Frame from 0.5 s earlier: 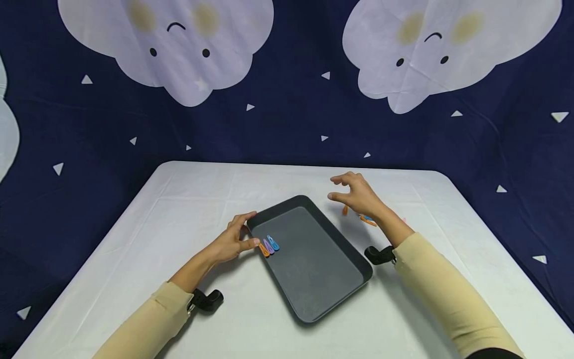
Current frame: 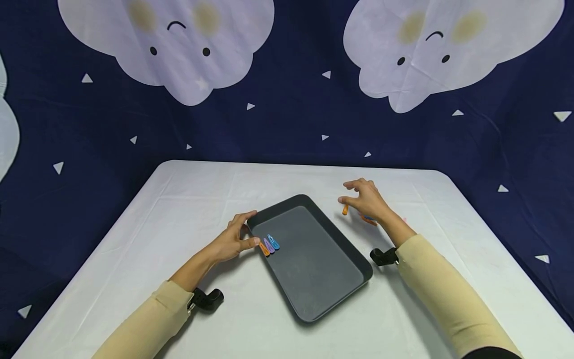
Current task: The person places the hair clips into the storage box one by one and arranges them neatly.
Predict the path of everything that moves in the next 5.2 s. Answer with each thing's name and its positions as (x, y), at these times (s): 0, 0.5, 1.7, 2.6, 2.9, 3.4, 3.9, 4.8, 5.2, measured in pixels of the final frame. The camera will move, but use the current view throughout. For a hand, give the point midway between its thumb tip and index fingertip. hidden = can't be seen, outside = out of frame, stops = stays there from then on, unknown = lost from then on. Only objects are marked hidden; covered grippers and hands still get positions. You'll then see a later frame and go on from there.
orange hair clip: (345, 210) (345, 210) (346, 208) (346, 207) (348, 202) (339, 195) (319, 200) (288, 222) (282, 231)
right hand: (342, 193) (345, 202) (346, 208) (347, 207) (347, 202) (338, 195) (318, 200) (286, 223) (281, 232)

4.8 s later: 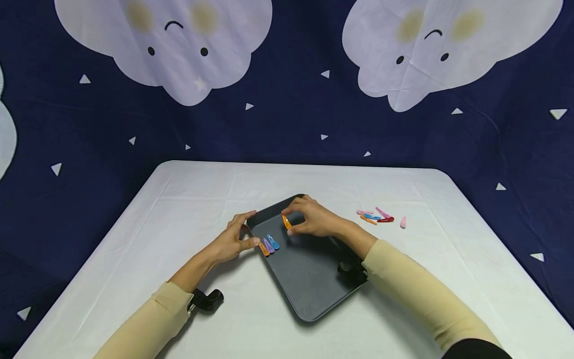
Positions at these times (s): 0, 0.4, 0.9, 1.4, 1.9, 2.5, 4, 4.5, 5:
orange hair clip: (287, 222) (281, 231) (279, 236) stops
right hand: (286, 223) (280, 232) (278, 238) (276, 240) (276, 242) (276, 241) (326, 199) (365, 197) (392, 202)

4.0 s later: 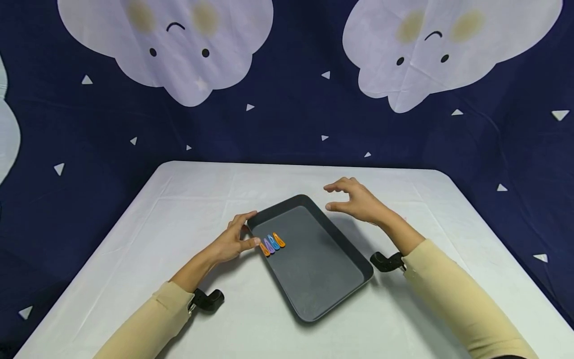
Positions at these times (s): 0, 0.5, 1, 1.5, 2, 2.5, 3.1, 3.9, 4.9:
light pink hair clip: (403, 223) (403, 223) (403, 223) (403, 223) (403, 223) (403, 223) (403, 223) (401, 215) (351, 200)
right hand: (326, 199) (365, 198) (392, 203) (403, 215) (405, 221) (405, 222) (405, 222) (402, 213) (350, 200)

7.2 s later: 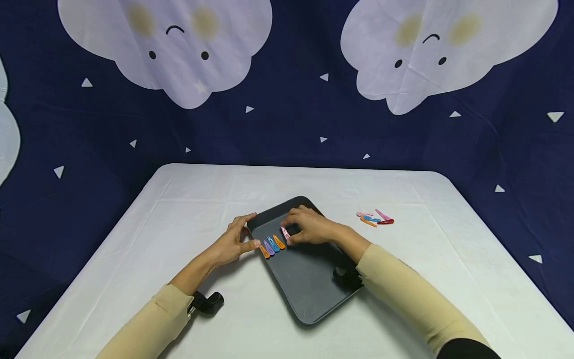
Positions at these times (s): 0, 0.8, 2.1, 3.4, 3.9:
right hand: (284, 235) (282, 241) (282, 241) (327, 198) (358, 202)

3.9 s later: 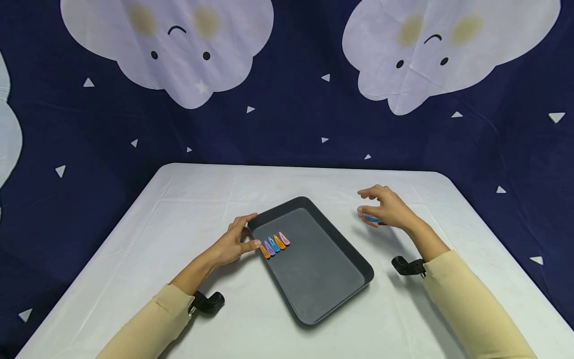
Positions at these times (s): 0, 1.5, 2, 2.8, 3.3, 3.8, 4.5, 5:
blue hair clip: (372, 219) (373, 219) (372, 217) (371, 218) (372, 218) (371, 212) (353, 201) (328, 202)
right hand: (359, 202) (372, 219) (372, 217) (370, 217) (373, 216) (373, 212) (351, 202) (327, 203)

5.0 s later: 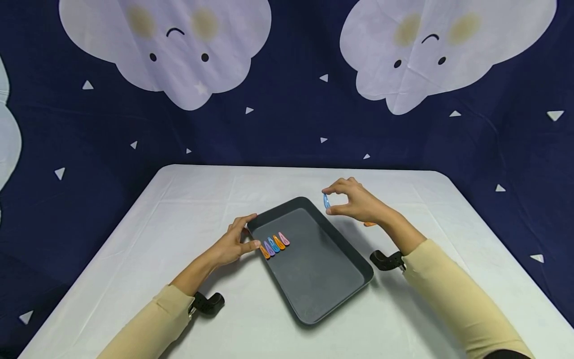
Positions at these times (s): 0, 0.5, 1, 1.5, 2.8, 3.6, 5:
blue hair clip: (326, 201) (310, 210) (298, 221) (292, 231) (289, 236) stops
right hand: (326, 203) (309, 211) (297, 222) (290, 232) (287, 237) (287, 236) (347, 208)

